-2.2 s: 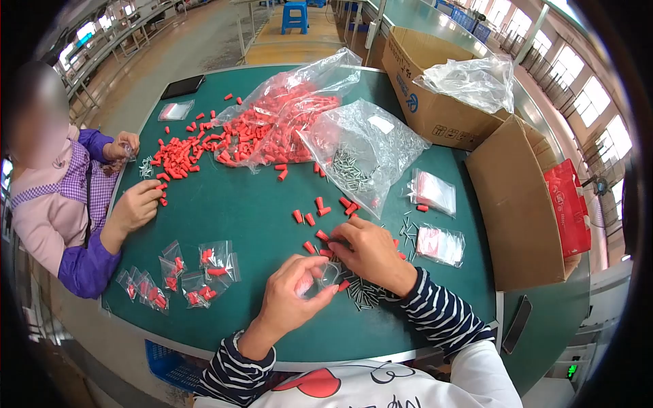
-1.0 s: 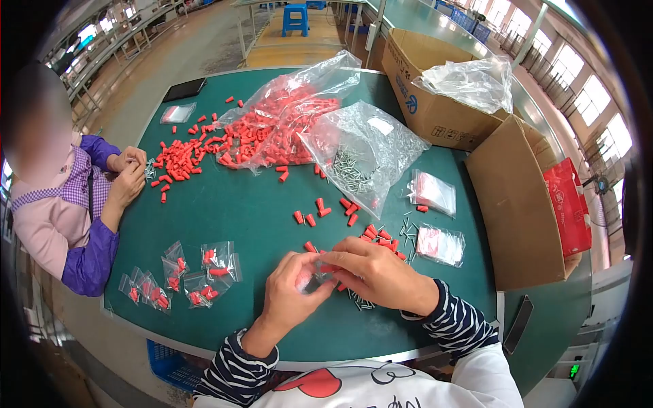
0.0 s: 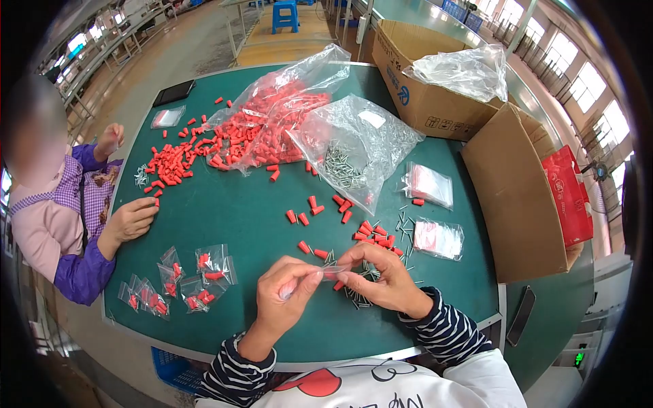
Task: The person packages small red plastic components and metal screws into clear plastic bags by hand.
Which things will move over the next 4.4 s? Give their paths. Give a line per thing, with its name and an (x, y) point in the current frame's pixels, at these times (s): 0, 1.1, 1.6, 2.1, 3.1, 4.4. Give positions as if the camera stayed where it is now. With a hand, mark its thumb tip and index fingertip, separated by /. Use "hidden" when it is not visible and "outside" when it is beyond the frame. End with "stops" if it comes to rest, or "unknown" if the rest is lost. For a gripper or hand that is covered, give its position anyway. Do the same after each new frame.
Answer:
small clear zip bag: (331, 272) (294, 251) (231, 313) stops
small clear zip bag: hidden hidden hidden (324, 283) (338, 273) (335, 263)
bunch of empty zip bags: (288, 290) (293, 293) (303, 300) (296, 288) (300, 299) (290, 292)
left hand: (319, 275)/(317, 271) (289, 255)/(303, 248) (296, 268)/(314, 265) (285, 254)/(301, 246) (335, 288)/(324, 283) (328, 286)/(319, 281)
right hand: (343, 274)/(343, 269) (308, 262)/(302, 250) (307, 295)/(317, 292) (332, 275)/(330, 276) (346, 286)/(341, 279) (352, 267)/(354, 255)

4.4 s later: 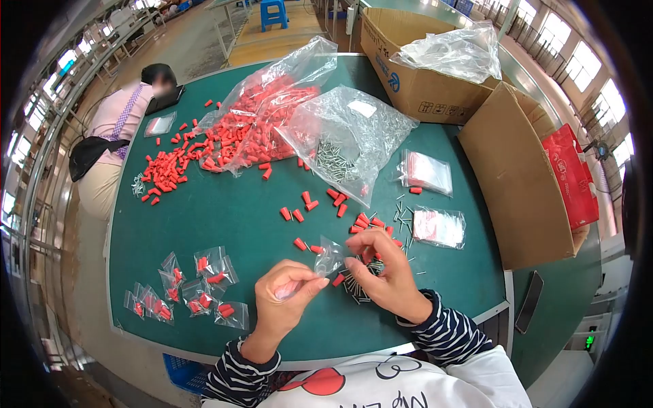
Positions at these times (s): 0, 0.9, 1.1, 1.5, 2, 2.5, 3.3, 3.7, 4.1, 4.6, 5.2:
small clear zip bag: (330, 259) (326, 260) (320, 271) (349, 292) (351, 308) (346, 300) (348, 292) (348, 291) (346, 289) (342, 289) (338, 283)
bunch of empty zip bags: (287, 291) (291, 292) (304, 301) (323, 310) (332, 315) (324, 307) (322, 300) (320, 300) (319, 298) (318, 297) (313, 292)
red plastic cap: hidden hidden hidden (365, 257) (365, 257) (365, 257) (365, 257) (365, 257) (365, 257) (357, 263) (346, 272)
left hand: (324, 283)/(315, 278) (318, 278)/(315, 280) (328, 290)/(321, 290) (352, 314)/(353, 278) (354, 322)/(359, 292) (352, 309)/(348, 283) (352, 307)/(346, 277) (352, 307)/(344, 276) (350, 304)/(342, 274) (348, 301)/(340, 273) (345, 297)/(335, 268)
right hand: (347, 262)/(349, 250) (337, 284)/(341, 277) (339, 292)/(332, 280) (360, 312)/(352, 298) (366, 324)/(353, 312) (382, 268)/(381, 261) (372, 268)/(369, 268) (367, 273)/(364, 272) (371, 268)/(369, 256) (363, 258)/(361, 247) (355, 245)/(351, 238)

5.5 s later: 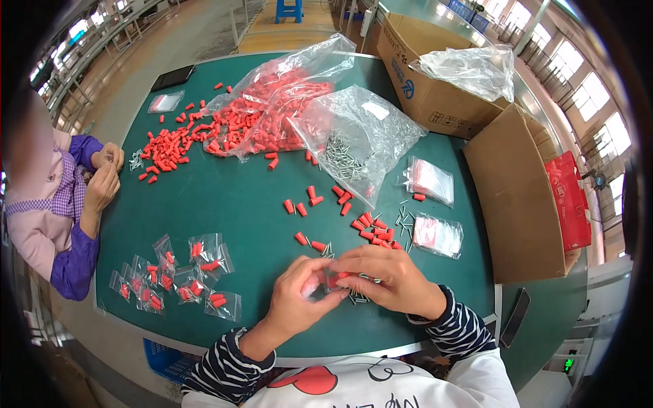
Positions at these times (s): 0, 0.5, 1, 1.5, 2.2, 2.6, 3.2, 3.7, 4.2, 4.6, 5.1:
small clear zip bag: (331, 277) (332, 285) (333, 280) (337, 275) (304, 250) (217, 268) stops
bunch of empty zip bags: (310, 286) (316, 294) (303, 291) (297, 291) (297, 291) (294, 287) (295, 284) (300, 288) (299, 297) (308, 303) (301, 289)
left hand: (342, 292)/(333, 263) (343, 293)/(336, 265) (339, 287)/(324, 279) (327, 279)/(325, 274) (301, 259)/(314, 249) (292, 260)/(310, 252) (293, 253)/(304, 242) (333, 282)/(333, 275) (333, 284)/(325, 279) (344, 299)/(331, 292) (337, 286)/(333, 275)
right hand: (347, 283)/(336, 265) (348, 295)/(344, 275) (345, 284)/(341, 277) (350, 276)/(348, 273) (318, 267)/(314, 251) (311, 288)/(316, 278) (336, 274)/(336, 270) (344, 280)/(344, 265) (343, 284)/(340, 275) (346, 281)/(342, 268) (349, 276)/(352, 274)

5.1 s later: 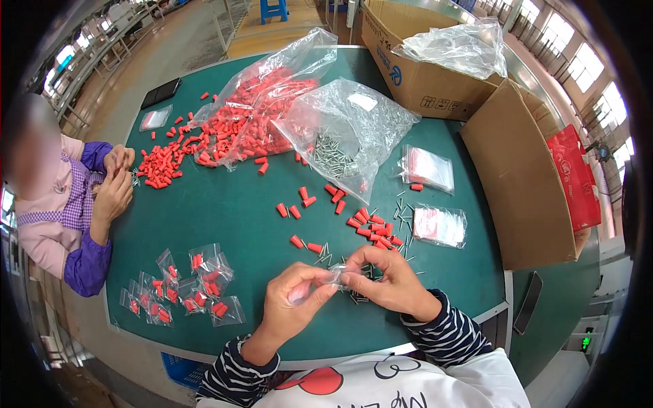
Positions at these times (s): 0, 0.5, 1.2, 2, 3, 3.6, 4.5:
small clear zip bag: (336, 276) (334, 270) (328, 270) (325, 279) (342, 303) (348, 320) (337, 292)
bunch of empty zip bags: (298, 294) (291, 294) (285, 295) (291, 293) (313, 310) (322, 315) (310, 298)
left hand: (333, 288)/(329, 277) (326, 287)/(319, 280) (312, 275)/(310, 274) (316, 279)/(313, 280) (349, 321)/(347, 290) (351, 345)/(350, 308) (348, 306)/(329, 279)
right hand: (344, 278)/(348, 275) (349, 276)/(352, 263) (336, 285)/(343, 279) (336, 292)/(330, 278) (364, 317)/(350, 306) (365, 324)/(345, 323) (356, 266)/(361, 259)

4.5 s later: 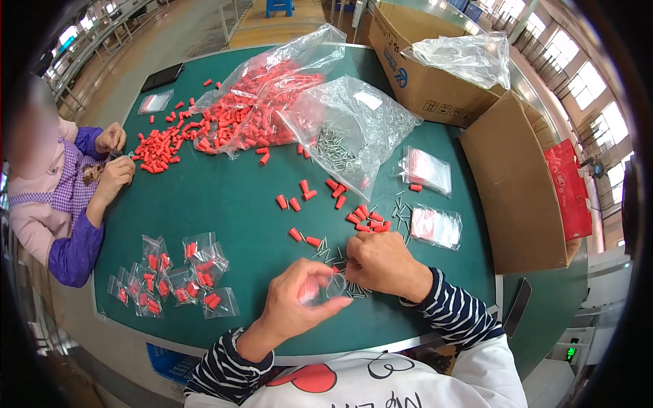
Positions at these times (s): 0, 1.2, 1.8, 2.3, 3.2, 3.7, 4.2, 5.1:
small clear zip bag: (336, 287) (337, 285) (340, 284) (335, 282) (339, 278) (334, 271) (201, 306) (201, 306)
bunch of empty zip bags: (308, 292) (314, 292) (313, 291) (310, 288) (297, 293) (299, 283) (293, 292) (309, 292)
left hand: (346, 302)/(329, 273) (347, 299)/(329, 274) (348, 298)/(330, 272) (348, 298)/(325, 272) (329, 283)/(325, 275) (326, 271)/(326, 261) (287, 252)/(310, 243) (308, 262)/(326, 252)
right hand: (354, 262)/(359, 255) (375, 253)/(371, 237) (359, 288)/(349, 271) (357, 294)/(349, 273) (348, 278)/(348, 273) (344, 268)/(343, 267) (316, 278)/(313, 258) (327, 274)/(330, 270)

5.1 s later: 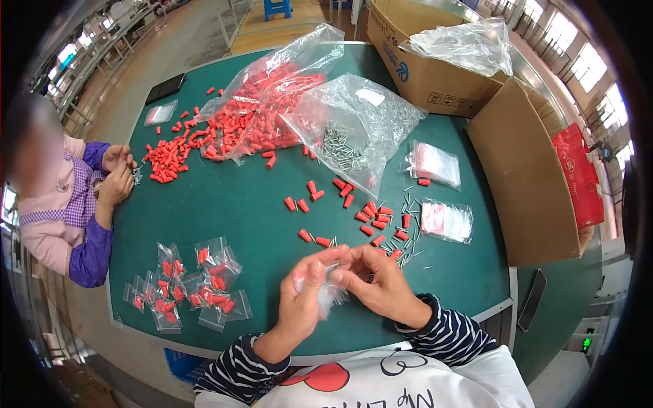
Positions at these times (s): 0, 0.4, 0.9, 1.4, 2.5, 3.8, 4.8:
small clear zip bag: (333, 283) (346, 268) (348, 286) (341, 284) (342, 272) (356, 302) (346, 285)
bunch of empty zip bags: (318, 293) (312, 292) (305, 289) (303, 293) (309, 293) (332, 304) (320, 291)
left hand: (316, 263)/(335, 252) (305, 255)/(325, 245) (337, 276)/(338, 267) (339, 283)/(326, 281) (329, 283)/(327, 282) (359, 317)/(358, 288) (351, 294)/(343, 267)
right hand: (336, 274)/(339, 270) (350, 261)/(349, 254) (352, 275)/(349, 269) (350, 281)/(346, 274) (359, 291)/(347, 278) (343, 250)/(343, 241) (395, 235)/(386, 221)

